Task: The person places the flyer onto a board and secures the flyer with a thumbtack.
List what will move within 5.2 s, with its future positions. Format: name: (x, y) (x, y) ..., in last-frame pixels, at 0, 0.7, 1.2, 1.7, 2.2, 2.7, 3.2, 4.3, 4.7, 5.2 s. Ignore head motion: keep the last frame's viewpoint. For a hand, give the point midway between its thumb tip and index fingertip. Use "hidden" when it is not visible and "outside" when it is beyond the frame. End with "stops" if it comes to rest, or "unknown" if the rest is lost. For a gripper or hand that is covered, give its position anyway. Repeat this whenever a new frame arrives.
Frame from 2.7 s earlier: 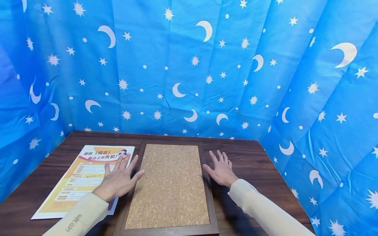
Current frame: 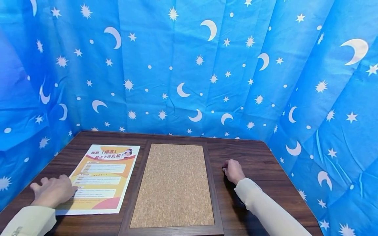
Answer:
orange and white printed flyer: (95, 176) (95, 176) (99, 173) (103, 170) (106, 160) (123, 163) (142, 170) (167, 176) (171, 178) (174, 179)
small thumbtack: (224, 170) (223, 169) (223, 169) (223, 168) (222, 166) (213, 164) (208, 164) (206, 163) (203, 163) (195, 159)
right hand: (214, 167) (213, 167) (214, 167) (214, 167) (213, 164) (204, 162) (199, 163) (198, 163) (196, 163) (188, 160)

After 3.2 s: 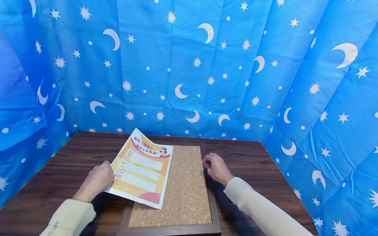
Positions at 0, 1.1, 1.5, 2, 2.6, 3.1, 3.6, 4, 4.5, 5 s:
orange and white printed flyer: (141, 170) (165, 176) (169, 178) stops
small thumbtack: (206, 164) (203, 163) (201, 164) (193, 160) (185, 155) (181, 157) (180, 156) (181, 156) hidden hidden
left hand: (101, 169) (134, 178) (137, 177) (139, 179) (140, 181) (142, 184) stops
right hand: (197, 163) (195, 163) (194, 163) (186, 160) (177, 153) (173, 155) stops

